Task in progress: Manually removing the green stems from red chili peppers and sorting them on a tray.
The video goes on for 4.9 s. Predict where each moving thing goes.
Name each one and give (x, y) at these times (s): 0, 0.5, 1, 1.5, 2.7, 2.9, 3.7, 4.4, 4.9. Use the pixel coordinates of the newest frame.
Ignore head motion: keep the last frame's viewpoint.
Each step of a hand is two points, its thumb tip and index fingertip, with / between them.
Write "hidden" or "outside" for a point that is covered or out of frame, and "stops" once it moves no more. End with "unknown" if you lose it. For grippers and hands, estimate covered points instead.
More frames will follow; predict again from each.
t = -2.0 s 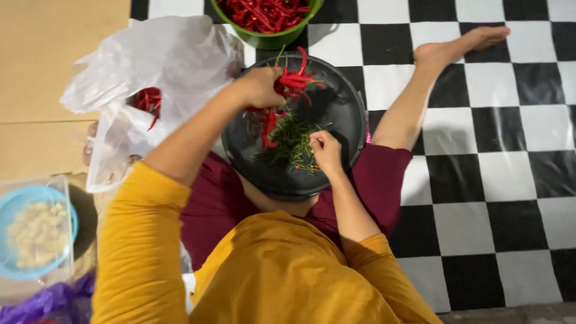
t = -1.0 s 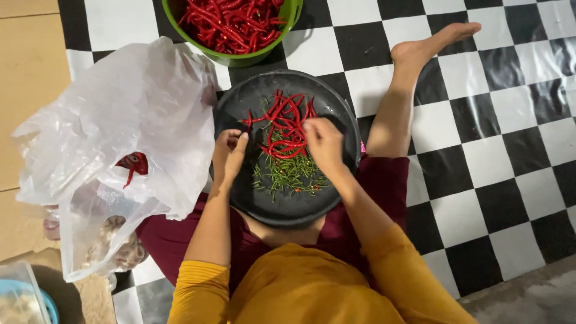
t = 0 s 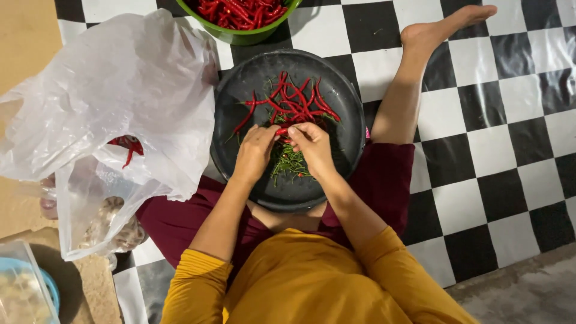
handful of red chili peppers: (281, 131) (278, 130) (232, 121) (252, 126) (224, 117) (221, 116) (238, 128) (254, 130) (238, 126)
thin red chili pepper: (257, 103) (257, 103) (262, 104) (268, 110) hidden hidden hidden hidden hidden
left hand: (280, 136)/(280, 127) (277, 136)/(276, 127) (248, 118)/(239, 123) (271, 129)/(260, 108) (228, 113)/(233, 110) (225, 112)/(231, 116) (251, 119)/(257, 118) (263, 133)/(267, 126) (249, 119)/(256, 122)
right hand: (290, 130)/(290, 130) (304, 120)/(301, 123) (272, 112)/(278, 99) (263, 116)/(268, 113) (261, 115)/(252, 105) (263, 111)/(262, 108) (270, 129)/(269, 124) (283, 114)/(283, 118) (303, 97)/(308, 93)

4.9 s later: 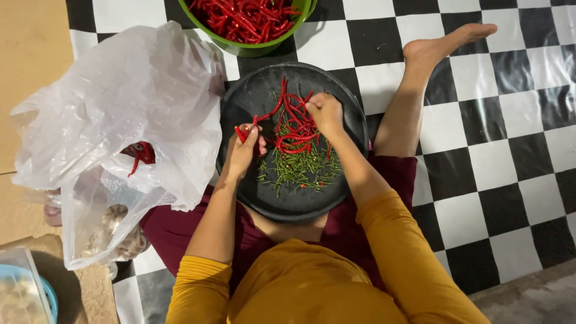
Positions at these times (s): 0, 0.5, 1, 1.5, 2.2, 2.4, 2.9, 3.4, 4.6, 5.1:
slender red chili pepper: (308, 99) (311, 92) (270, 132) (266, 133) hidden hidden hidden hidden hidden hidden
left hand: (254, 128)/(261, 131) (260, 126)/(267, 130) (258, 126)/(266, 125) (254, 125)/(256, 120) (246, 122)/(252, 123) (251, 123)/(255, 128) (270, 132)/(269, 128) (253, 122)/(254, 122) stops
right hand: (306, 107)/(311, 103) (307, 97)/(312, 91) (276, 146)/(277, 141) (284, 144)/(285, 140) (295, 141)/(292, 137) (292, 142)/(293, 136) (289, 128)/(289, 121) (286, 144)/(281, 141) (284, 149)/(286, 141) (303, 138)/(302, 136)

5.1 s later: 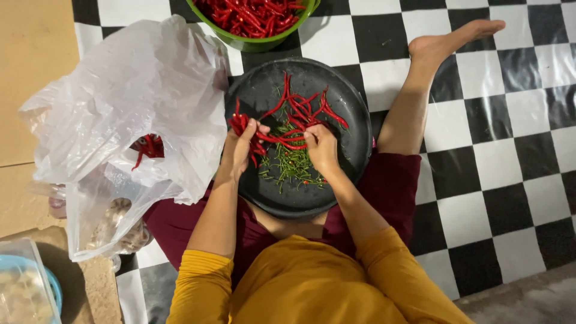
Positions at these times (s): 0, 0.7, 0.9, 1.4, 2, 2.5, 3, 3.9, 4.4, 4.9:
handful of red chili peppers: (245, 130) (256, 132) (246, 126) (247, 129) (257, 137) (249, 129) (250, 130) outside hidden hidden
left hand: (253, 119)/(258, 123) (271, 127)/(270, 134) (258, 120)/(261, 123) (257, 124)/(260, 122) (276, 129)/(273, 131) (264, 118)/(265, 120) (258, 120)/(262, 118) outside (269, 146)/(258, 148) (265, 136)/(259, 129)
right hand: (306, 135)/(306, 133) (302, 141)/(302, 140) (306, 142)/(306, 132) (298, 149)/(296, 141) (277, 144)/(276, 139) (291, 142)/(291, 142) (312, 128)/(310, 129) (311, 158)/(311, 155) (308, 138)/(313, 140) (298, 108)/(299, 105)

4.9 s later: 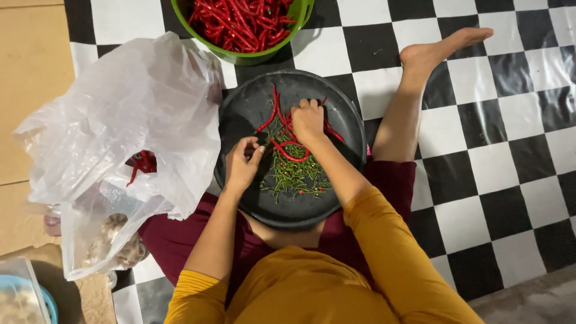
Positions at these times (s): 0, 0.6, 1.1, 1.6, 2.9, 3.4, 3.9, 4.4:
handful of red chili peppers: hidden hidden (291, 116) (258, 142) (242, 144) (259, 147) (250, 144) (245, 141)
left hand: (263, 149)/(257, 142) (262, 150)/(259, 144) (267, 147)/(268, 141) (257, 139)/(259, 140) (252, 139)/(246, 147) (266, 143)/(270, 140) (263, 141)/(265, 138) (244, 134)/(251, 143)
right hand: (294, 118)/(296, 116) (305, 129)/(307, 123) (291, 131)/(292, 121) (272, 152)/(276, 137) (329, 137)/(332, 134) (283, 148)/(282, 142) (279, 155)/(280, 150) (282, 180)/(280, 173)

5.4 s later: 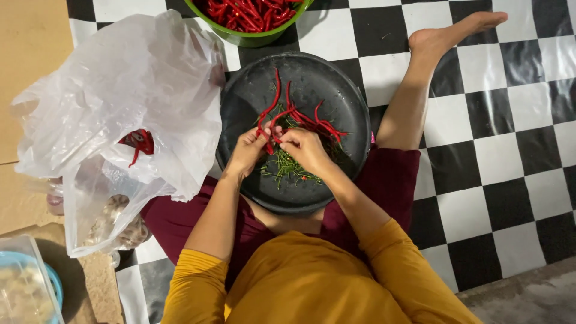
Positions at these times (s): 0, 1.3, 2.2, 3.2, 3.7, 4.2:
handful of red chili peppers: (265, 135) (267, 142) (260, 64) hidden hidden hidden
long red chili pepper: (276, 95) (276, 95) (276, 95) (273, 94) (255, 114) (248, 123)
left hand: (269, 128)/(274, 127) (279, 131)/(281, 134) (253, 38)/(264, 43) (245, 134)/(243, 123) (250, 123)/(253, 125) (259, 126)/(261, 124)
right hand: (283, 147)/(282, 141) (293, 129)/(293, 126) (323, 132)/(322, 135) (273, 115)/(268, 112) (274, 126)/(271, 121) (280, 146)/(280, 141)

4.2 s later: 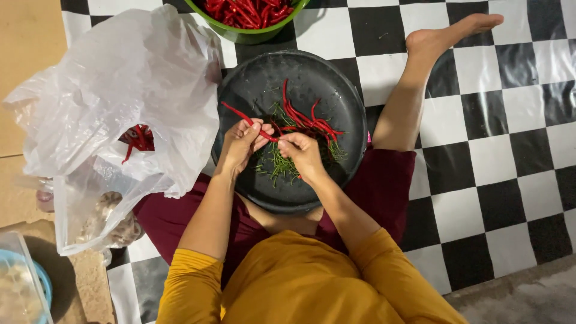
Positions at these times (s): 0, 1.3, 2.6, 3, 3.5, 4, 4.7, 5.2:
long red chili pepper: (248, 120) (245, 122) (228, 115) (235, 118) (252, 125) (267, 137) (250, 121) (258, 127)
red chili pepper: hidden (274, 138) (249, 126) (246, 135) (262, 133) (274, 143) (254, 143) (259, 147)
curved red chili pepper: hidden hidden (284, 138) (287, 124) (267, 145) (277, 149) (265, 138) (265, 132)
short red chili pepper: hidden hidden hidden hidden hidden hidden (299, 139) (282, 135)
left hand: (258, 123)/(260, 121) (271, 133)/(270, 132) (244, 117)/(251, 120) (249, 122)/(250, 128) (269, 132)/(268, 132) (282, 149)/(281, 145) (257, 124)/(265, 128) (277, 142)/(270, 127)
right hand: (279, 143)/(279, 138) (276, 150)/(276, 140) (293, 136)/(293, 126) (290, 135)/(295, 130) (277, 145)/(276, 141) (291, 135)/(297, 142) (309, 145)/(311, 138) (286, 150)/(289, 151)

